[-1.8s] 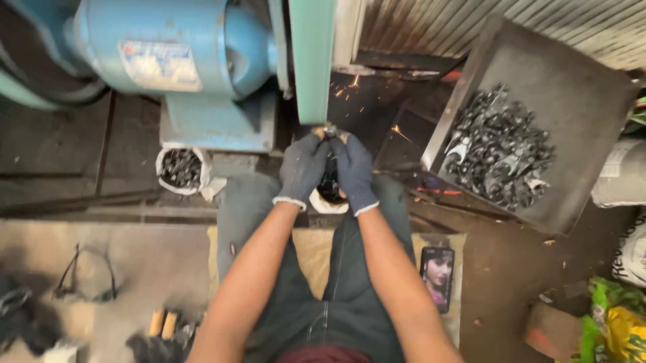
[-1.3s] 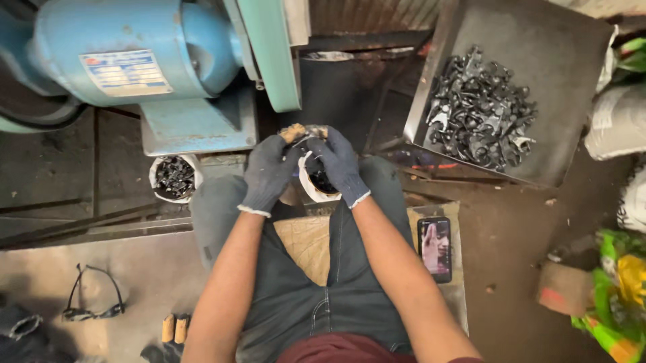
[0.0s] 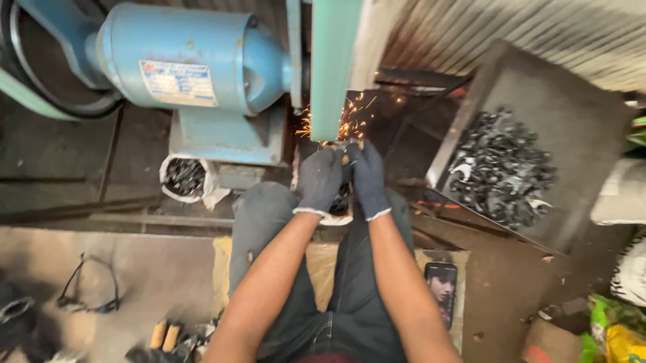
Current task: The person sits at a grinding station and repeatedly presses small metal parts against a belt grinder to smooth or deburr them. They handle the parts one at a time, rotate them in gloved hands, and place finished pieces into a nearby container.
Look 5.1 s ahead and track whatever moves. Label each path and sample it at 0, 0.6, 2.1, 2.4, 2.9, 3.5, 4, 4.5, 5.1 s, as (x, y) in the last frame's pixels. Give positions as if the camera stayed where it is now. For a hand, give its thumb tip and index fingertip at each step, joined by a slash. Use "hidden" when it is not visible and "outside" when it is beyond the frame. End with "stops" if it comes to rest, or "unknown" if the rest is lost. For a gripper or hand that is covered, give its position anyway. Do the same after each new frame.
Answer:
small forked metal part: (338, 146) (336, 189) (326, 154) (328, 160) (334, 159) (342, 145) hidden hidden hidden
small forked metal part: hidden hidden hidden hidden hidden hidden hidden (406, 179) (348, 188)
left hand: (341, 152)/(337, 157) (331, 188)/(333, 189) (319, 156)/(318, 158) (320, 161)/(323, 164) (323, 160)/(322, 167) (338, 158)/(344, 154) (345, 186)/(337, 180) (364, 195)/(363, 166) (341, 193)/(334, 163)
right hand: (352, 147)/(348, 151) (332, 204)/(326, 179) (325, 172)/(322, 150) (322, 173)/(319, 156) (328, 173)/(329, 152) (348, 128)/(350, 121) (451, 162)/(477, 150) (418, 180)/(429, 177) (352, 192)/(349, 184)

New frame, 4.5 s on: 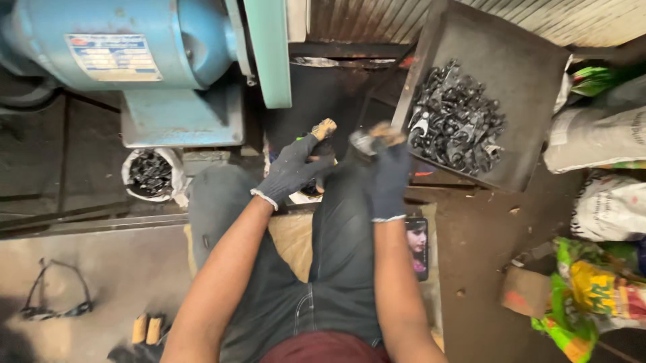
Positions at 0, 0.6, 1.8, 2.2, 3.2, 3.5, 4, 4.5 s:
small forked metal part: (363, 142) (309, 159) (301, 132) (297, 116) (279, 121) (292, 126) (294, 134) (279, 124)
left hand: (326, 164)/(322, 136) (303, 164)/(293, 136) (291, 134)/(286, 133) (294, 119)/(290, 121) (271, 123)/(272, 132) (287, 126)/(287, 135) (281, 142)/(279, 130) (272, 131)/(269, 141)
right hand: (375, 142)/(384, 137) (314, 163)/(311, 155) (305, 138)/(303, 133) (306, 121)/(301, 118) (281, 128)/(280, 127) (299, 129)/(299, 127) (300, 138)/(295, 137) (284, 125)/(284, 127)

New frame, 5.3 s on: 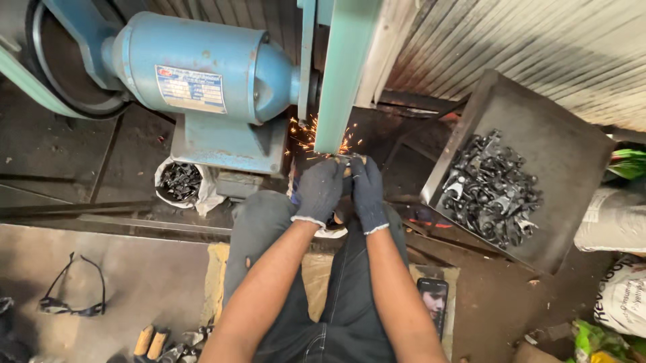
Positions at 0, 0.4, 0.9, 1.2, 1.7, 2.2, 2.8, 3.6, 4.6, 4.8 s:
small forked metal part: (342, 158) (334, 187) (327, 172) (323, 162) (328, 166) (332, 182) (330, 167) (340, 158) hidden hidden
small forked metal part: (454, 189) (454, 189) (454, 189) (454, 189) (454, 189) (454, 189) (454, 189) (454, 189) (373, 201) (347, 205)
left hand: (343, 162)/(338, 168) (327, 184)/(322, 176) (320, 176)/(321, 181) (321, 160)/(320, 165) (320, 167)/(322, 167) (323, 181)/(320, 193) (321, 167)/(323, 167) (334, 181)/(342, 166) (353, 213)/(357, 204) (344, 214)/(346, 202)
right hand: (356, 160)/(351, 157) (329, 200)/(337, 173) (322, 186)/(318, 170) (325, 161)/(318, 156) (323, 178)/(320, 162) (326, 199)/(322, 173) (324, 178)/(320, 160) (350, 142)/(350, 136) (385, 201)/(397, 188) (353, 206)/(359, 190)

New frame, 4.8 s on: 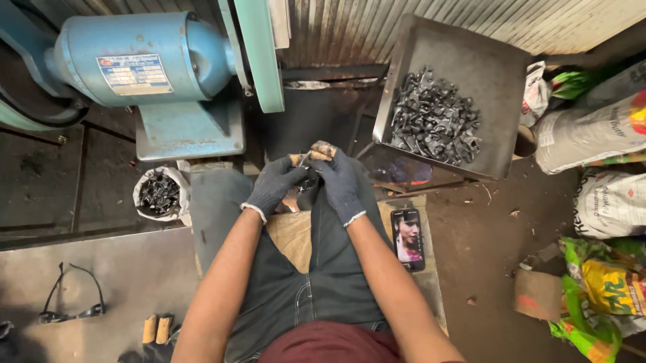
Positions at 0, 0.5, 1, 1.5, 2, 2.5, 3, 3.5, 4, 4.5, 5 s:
small forked metal part: (306, 159) (286, 137) (282, 130) (281, 130) (300, 132) (274, 126) (290, 128) (287, 137) (275, 130) (281, 123) (301, 126)
left hand: (306, 169)/(307, 161) (282, 142)/(273, 150) (278, 134)/(277, 149) (272, 133)/(270, 137) (296, 136)/(288, 143) (270, 133)/(275, 137) (286, 131)/(285, 142) (280, 145)/(277, 136) (269, 135)/(266, 141) (280, 128)/(279, 139) (292, 132)/(286, 140)
right hand: (313, 162)/(315, 146) (293, 142)/(288, 142) (291, 134)/(293, 136) (288, 136)/(284, 133) (309, 137)/(310, 126) (283, 131)/(281, 129) (298, 136)/(295, 139) (294, 140)/(288, 140) (279, 134)/(279, 139) (294, 123)/(291, 126) (302, 138)/(305, 124)

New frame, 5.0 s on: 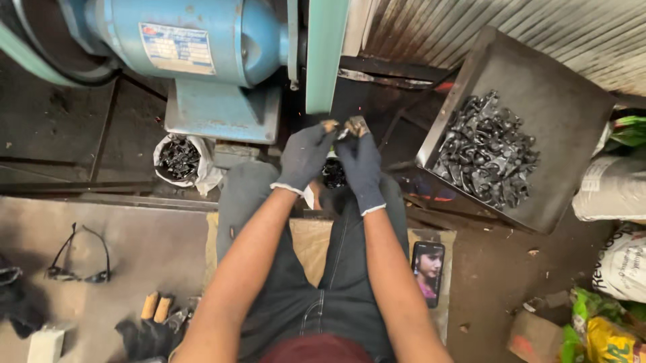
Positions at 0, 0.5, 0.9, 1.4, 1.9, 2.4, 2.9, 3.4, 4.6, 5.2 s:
small forked metal part: (344, 131) (331, 160) (318, 131) (325, 144) (321, 133) (320, 131) (333, 141) (335, 121) hidden hidden
small forked metal part: hidden hidden hidden hidden hidden hidden hidden hidden (340, 181) (321, 146)
left hand: (333, 135)/(324, 140) (326, 156)/(332, 161) (314, 140)/(313, 141) (318, 147)/(318, 144) (316, 132)/(314, 136) (311, 137)/(317, 139) (326, 146)/(324, 152) (333, 130)/(340, 129) (333, 184)/(337, 174) (316, 143)/(305, 144)
right hand: (342, 144)/(348, 128) (326, 175)/(325, 146) (313, 142)/(309, 137) (321, 155)/(325, 130) (316, 149)/(316, 129) (313, 136)/(308, 130) (337, 141)/(340, 130) (343, 107)/(347, 100) (347, 181)/(359, 169) (323, 142)/(317, 144)

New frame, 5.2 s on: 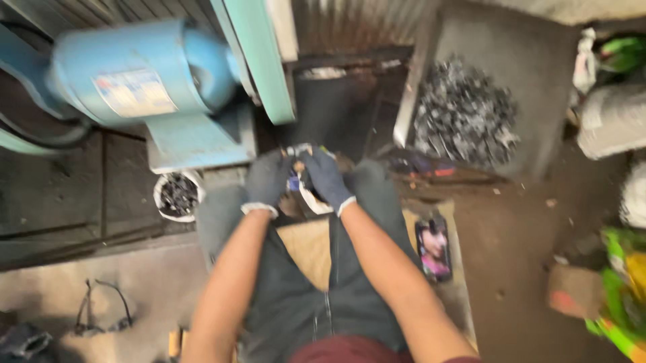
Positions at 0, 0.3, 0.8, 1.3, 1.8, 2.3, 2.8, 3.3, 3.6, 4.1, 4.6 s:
small forked metal part: (300, 151) (281, 139) (311, 139) (323, 129) (294, 132) (304, 134) (311, 141) (292, 145) (298, 146) (290, 138) (304, 130)
left hand: (293, 150)/(284, 153) (274, 144)/(275, 156) (305, 145)/(295, 160) (312, 135)/(304, 148) (290, 136)/(291, 135) (296, 137)/(295, 146) (296, 154)/(294, 147) (291, 148)/(290, 154) (294, 151)/(288, 155) (284, 142)/(281, 152) (295, 133)/(297, 139)
right hand: (301, 147)/(296, 151) (288, 137)/(283, 137) (314, 145)/(309, 141) (326, 134)/(323, 129) (302, 140)/(302, 139) (310, 139)/(307, 144) (311, 145)/(308, 148) (304, 149)/(304, 144) (305, 149)/(305, 152) (298, 137)/(297, 137) (310, 126)/(307, 125)

